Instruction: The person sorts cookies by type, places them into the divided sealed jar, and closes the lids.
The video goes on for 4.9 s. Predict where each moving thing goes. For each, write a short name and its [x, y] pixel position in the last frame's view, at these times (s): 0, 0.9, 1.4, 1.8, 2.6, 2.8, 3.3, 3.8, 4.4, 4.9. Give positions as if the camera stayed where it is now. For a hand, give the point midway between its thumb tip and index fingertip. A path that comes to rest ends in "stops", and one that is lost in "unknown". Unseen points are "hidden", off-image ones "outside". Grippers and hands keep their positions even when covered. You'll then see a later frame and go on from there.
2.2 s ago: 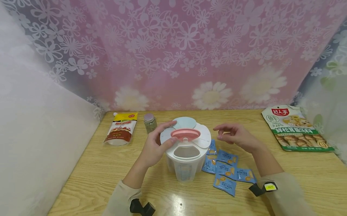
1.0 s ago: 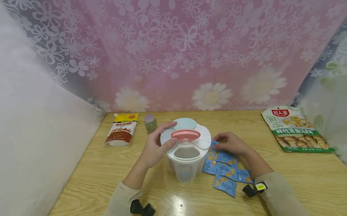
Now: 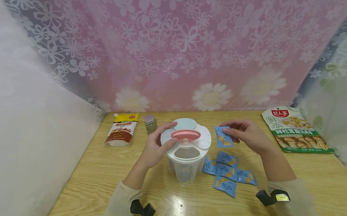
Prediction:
small blue cookie packet: [224, 137] [195, 141] [184, 158] hidden hidden hidden hidden hidden hidden hidden
small blue cookie packet: [227, 160] [227, 160] [227, 160] [227, 160] [227, 160] [227, 160] [227, 160] [226, 158] [229, 153] [232, 142]
right hand: [226, 129] [203, 136] [198, 145] [206, 143] [227, 146] [228, 148] [232, 152] [231, 157] [233, 150] [237, 141]

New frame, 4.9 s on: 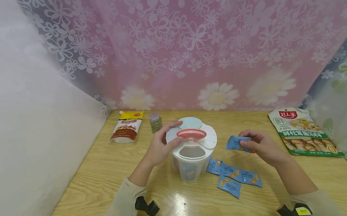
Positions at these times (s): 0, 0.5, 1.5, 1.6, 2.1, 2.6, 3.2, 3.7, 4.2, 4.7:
small blue cookie packet: [239, 143] [231, 141] hidden hidden hidden hidden hidden hidden hidden hidden
small blue cookie packet: [214, 167] [214, 167] [214, 167] [214, 167] [214, 167] [214, 167] [214, 167] [214, 168] [216, 166] [221, 158]
right hand: [243, 142] [236, 139] [209, 149] [211, 150] [226, 155] [223, 156] [218, 160] [216, 163] [219, 159] [228, 149]

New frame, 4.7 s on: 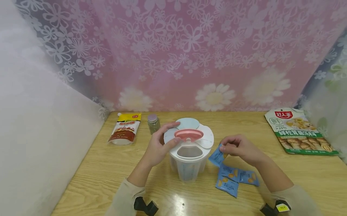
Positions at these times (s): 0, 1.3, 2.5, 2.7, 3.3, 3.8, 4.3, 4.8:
small blue cookie packet: [217, 157] [192, 151] hidden hidden hidden hidden hidden hidden
small blue cookie packet: [229, 173] [229, 173] [229, 173] [229, 173] [229, 172] [227, 170] [227, 166] [226, 165]
right hand: [225, 149] [204, 145] [227, 163] [230, 164] [230, 166] [228, 166] [228, 162] [231, 160]

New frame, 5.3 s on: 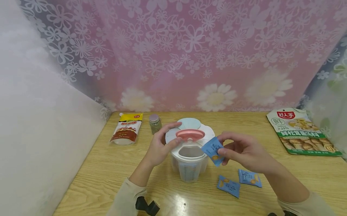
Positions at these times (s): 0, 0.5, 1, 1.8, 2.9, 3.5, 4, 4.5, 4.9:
small blue cookie packet: [215, 151] [200, 145] hidden hidden hidden hidden hidden hidden hidden
small blue cookie packet: [229, 187] [229, 187] [229, 187] [229, 187] [227, 185] [232, 188] [229, 182] [227, 165] [215, 148]
right hand: [223, 147] [209, 141] [205, 143] [223, 158] [227, 181] [225, 177] [230, 170] [234, 157] [225, 141]

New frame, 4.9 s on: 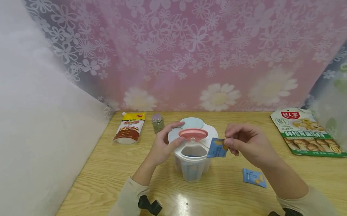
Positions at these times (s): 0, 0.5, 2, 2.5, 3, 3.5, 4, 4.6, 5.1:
small blue cookie packet: [218, 148] [196, 147] [189, 151] stops
small blue cookie packet: [254, 178] [254, 178] [254, 178] [254, 178] [251, 176] [254, 183] [239, 170] [225, 161] [200, 143]
right hand: [229, 141] [208, 146] [244, 167] [252, 168] [248, 172] [249, 173] [246, 165] [235, 152] [214, 139]

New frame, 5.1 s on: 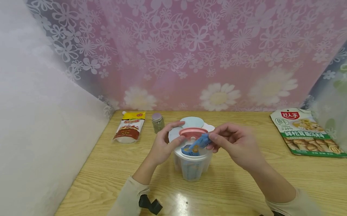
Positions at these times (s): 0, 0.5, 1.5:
small blue cookie packet: [201, 142] [191, 151] [196, 153]
right hand: [215, 138] [200, 152] [209, 128]

